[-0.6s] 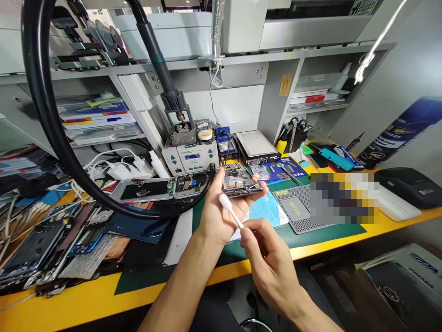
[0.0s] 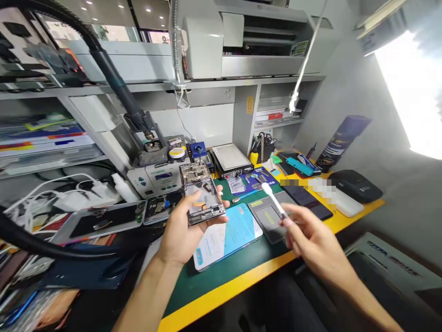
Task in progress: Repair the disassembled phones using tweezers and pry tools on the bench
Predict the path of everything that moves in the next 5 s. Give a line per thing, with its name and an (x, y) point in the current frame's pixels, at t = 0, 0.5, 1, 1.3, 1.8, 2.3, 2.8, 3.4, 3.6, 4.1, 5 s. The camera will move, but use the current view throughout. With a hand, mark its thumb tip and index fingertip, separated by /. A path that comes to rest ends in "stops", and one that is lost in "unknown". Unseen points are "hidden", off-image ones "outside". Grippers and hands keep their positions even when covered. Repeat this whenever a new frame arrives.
opened phone chassis with exposed circuit board: (201, 193) (201, 193) (206, 197) stops
white cleaning brush: (282, 212) (283, 204) (283, 199) stops
metal tweezers: (256, 183) (268, 187) (273, 184) (243, 166) (240, 184) (236, 189) (235, 191) (238, 191) (239, 191) (240, 190) (235, 189)
left hand: (205, 193)/(216, 187) (211, 203)/(213, 189) (211, 207)/(217, 192) (209, 207)/(220, 197) (207, 213)/(220, 194) (210, 215)/(216, 199) (210, 217)/(217, 198) (209, 212)/(219, 198) (211, 211)/(218, 199) (210, 213)/(218, 197) (215, 212)/(218, 197)
right hand: (286, 219)/(280, 207) (277, 188)/(276, 189) (267, 181)/(271, 188) (233, 183)/(239, 180) (225, 195)/(223, 194) (220, 197)/(223, 202) (222, 200)/(223, 203) (222, 204)/(224, 207) (222, 205)/(223, 205) (223, 203)/(225, 204) (221, 198)/(223, 202)

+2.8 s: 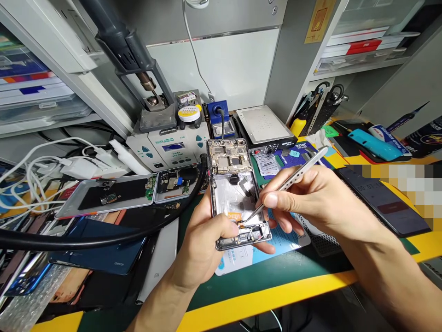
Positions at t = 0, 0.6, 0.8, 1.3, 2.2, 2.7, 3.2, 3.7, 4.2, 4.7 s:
opened phone chassis with exposed circuit board: (236, 193) (236, 194) (236, 194) (234, 193) (232, 192) (232, 190) (232, 190) (232, 189) (233, 190) (246, 199)
metal tweezers: (287, 185) (296, 188) (297, 189) (300, 187) (289, 184) (288, 181) (288, 181) (285, 182) (293, 183) (332, 164)
left hand: (241, 228)/(250, 191) (239, 218)/(255, 193) (243, 218)/(254, 194) (242, 222)/(256, 195) (252, 223)/(256, 194) (254, 222)/(256, 194) (254, 222)/(251, 192) (257, 222)/(254, 191) (256, 221)/(257, 188) (261, 230)/(261, 198)
right hand: (266, 202)/(264, 204) (267, 211)/(267, 212) (267, 213)/(265, 209) (268, 210)/(268, 208) (264, 199)/(267, 205) (264, 193)/(267, 202) (267, 195)/(269, 201) (267, 194)/(268, 202) (266, 200)/(268, 203) (297, 168)/(296, 161)

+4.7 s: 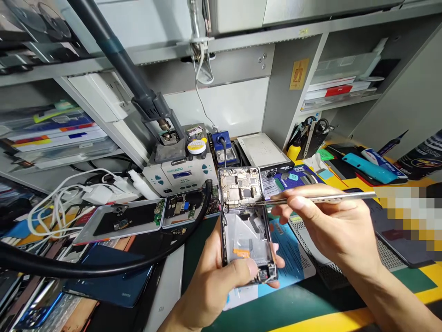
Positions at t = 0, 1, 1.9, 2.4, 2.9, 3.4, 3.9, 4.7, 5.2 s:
opened phone chassis with exposed circuit board: (247, 228) (249, 253) (250, 256) (250, 256) (252, 256) (252, 257) (255, 258) (256, 258) (251, 256)
metal tweezers: (314, 198) (332, 230) (334, 244) (338, 239) (335, 225) (334, 223) (335, 230) (334, 232) (318, 228)
left hand: (260, 259)/(261, 227) (243, 225)/(252, 212) (251, 232)/(243, 222) (252, 233)/(245, 221) (252, 233)/(249, 228) (252, 233)/(247, 227) (258, 234)/(248, 220) (259, 235)/(254, 224) (258, 238)/(266, 218)
right hand: (287, 201)/(286, 195) (280, 223)/(280, 214) (280, 221)/(279, 216) (283, 220)/(282, 214) (287, 216)/(285, 208) (288, 215)/(288, 206) (284, 218)/(282, 210) (283, 219)/(278, 211) unknown

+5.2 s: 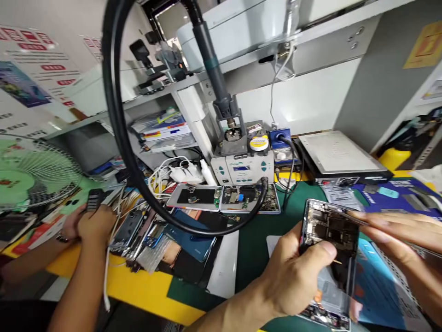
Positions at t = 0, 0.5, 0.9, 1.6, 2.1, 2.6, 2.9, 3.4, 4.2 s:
opened phone chassis with exposed circuit board: (327, 264) (318, 257) (319, 251) (320, 254) (322, 257) (319, 259) (320, 262) (321, 265) (323, 266)
metal tweezers: outside (441, 255) outside outside outside outside outside outside outside
left hand: (343, 248)/(351, 231) (326, 238)/(330, 224) (320, 229)/(332, 230) (326, 234)/(321, 220) (328, 239)/(310, 222) (323, 239)/(301, 224) (327, 241)/(294, 224) (330, 242)/(299, 222) (331, 242)/(305, 228)

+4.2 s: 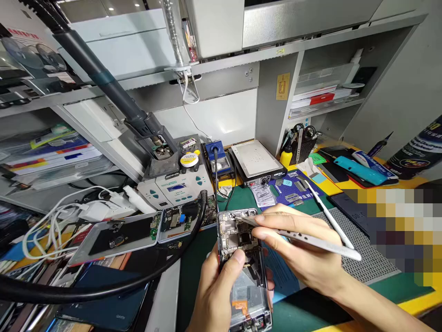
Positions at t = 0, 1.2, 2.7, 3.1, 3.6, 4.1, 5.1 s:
metal tweezers: (297, 236) (293, 217) (294, 213) stops
left hand: (243, 247)/(235, 235) (242, 247)/(257, 254) (244, 251)/(249, 246) (245, 251)/(244, 242) (243, 251)/(239, 242) (242, 252)/(238, 243) (242, 250)/(249, 247)
right hand: (259, 233)/(255, 224) (263, 217)/(264, 213) (267, 217)/(276, 214) stops

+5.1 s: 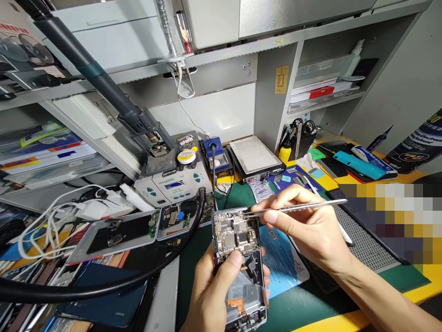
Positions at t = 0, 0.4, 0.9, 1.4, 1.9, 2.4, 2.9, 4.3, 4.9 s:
opened phone chassis with exposed circuit board: (240, 269) (240, 268) (241, 268) (241, 267) (239, 268) (239, 269) (238, 270) (230, 261) (230, 260)
metal tweezers: (294, 207) (293, 206) (291, 203) (289, 203) (296, 223) (291, 220) (291, 227) (264, 203) (255, 212)
left hand: (240, 246)/(247, 243) (240, 245)/(243, 241) (241, 244)/(245, 240) (241, 244)/(247, 238) (240, 240)/(239, 230) (237, 241)/(245, 236) (235, 241)/(252, 248) (198, 219)/(242, 226) (187, 220)/(243, 231)
right hand: (266, 214)/(275, 211) (267, 214)/(274, 210) (269, 211)/(276, 208) (266, 212)/(273, 210) (264, 221)/(268, 224) (260, 218)/(264, 222) (262, 226)/(258, 228) (256, 194)/(259, 211) (251, 202)/(253, 208)

